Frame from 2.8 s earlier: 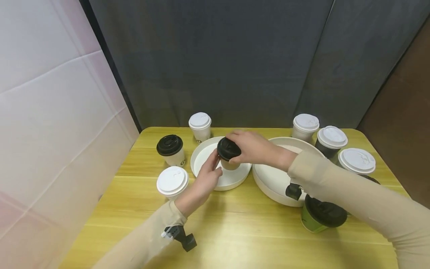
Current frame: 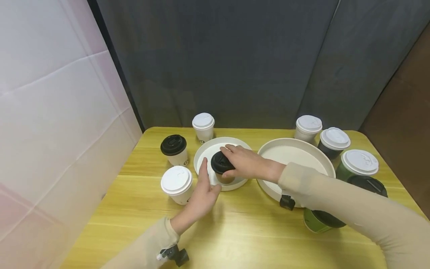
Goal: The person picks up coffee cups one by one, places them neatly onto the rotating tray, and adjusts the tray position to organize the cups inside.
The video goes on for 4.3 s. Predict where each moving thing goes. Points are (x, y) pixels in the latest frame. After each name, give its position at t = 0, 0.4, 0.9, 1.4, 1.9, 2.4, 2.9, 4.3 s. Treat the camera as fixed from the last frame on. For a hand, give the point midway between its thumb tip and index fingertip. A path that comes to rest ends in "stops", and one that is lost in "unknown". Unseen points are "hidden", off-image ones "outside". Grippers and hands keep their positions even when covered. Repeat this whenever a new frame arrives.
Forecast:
brown coffee cup with black lid: (224, 167) (226, 166) (226, 166) (226, 166) (226, 166) (226, 166) (223, 167) (212, 164)
left hand: (203, 169) (216, 175) (233, 191) (238, 200) (236, 200) (234, 201) (229, 204) (212, 198)
right hand: (213, 160) (221, 159) (240, 168) (260, 170) (269, 174) (270, 179) (268, 181) (260, 192)

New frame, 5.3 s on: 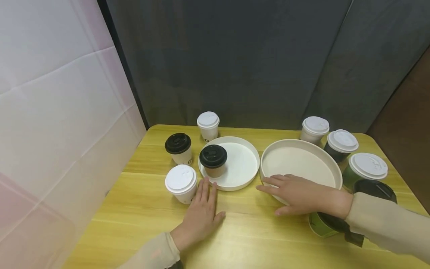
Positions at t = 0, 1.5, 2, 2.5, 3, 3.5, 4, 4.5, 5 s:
white coffee cup with white lid: (182, 184) (182, 184) (182, 184) (187, 183) (187, 184) (189, 182) (202, 176) (218, 174) (232, 167)
left hand: (211, 196) (214, 192) (187, 172) (185, 174) (183, 175) (184, 175) (196, 167) (214, 163) (228, 159)
right hand: (257, 198) (235, 187) (203, 186) (188, 182) (182, 184) (183, 182) (195, 177) (212, 175) (232, 170)

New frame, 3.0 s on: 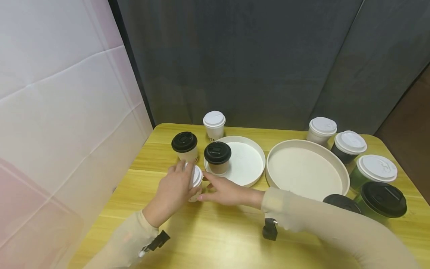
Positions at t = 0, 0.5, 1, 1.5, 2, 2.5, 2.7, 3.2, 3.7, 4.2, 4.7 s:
white coffee cup with white lid: (193, 182) (196, 180) (209, 175) (225, 173) (239, 166) (245, 164) stops
left hand: (189, 174) (190, 173) (203, 165) (220, 162) (234, 158) (241, 156) (242, 157) (242, 159) stops
right hand: (188, 182) (190, 180) (202, 176) (218, 174) (238, 170) (246, 168) (246, 169) (246, 171) (245, 174) stops

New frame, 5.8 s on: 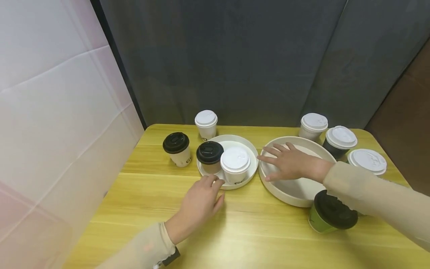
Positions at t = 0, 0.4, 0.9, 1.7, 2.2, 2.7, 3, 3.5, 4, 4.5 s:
brown coffee cup with black lid: (210, 157) (210, 157) (208, 156) (208, 149) (209, 144) (212, 140) stops
white coffee cup with white lid: (235, 165) (235, 165) (233, 166) (223, 166) (217, 165) (212, 164) stops
left hand: (214, 187) (216, 195) (213, 195) (200, 189) (193, 183) (187, 178) (187, 176) (183, 166) (176, 152) (172, 141)
right hand: (252, 167) (253, 170) (252, 172) (247, 181) unknown

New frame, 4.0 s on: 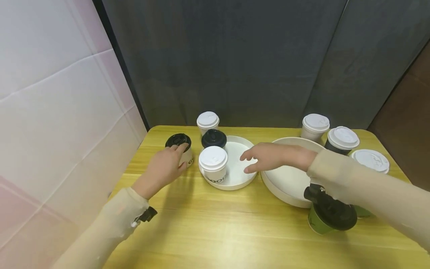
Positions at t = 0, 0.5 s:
left hand: (178, 153) (174, 142)
right hand: (234, 166) (214, 144)

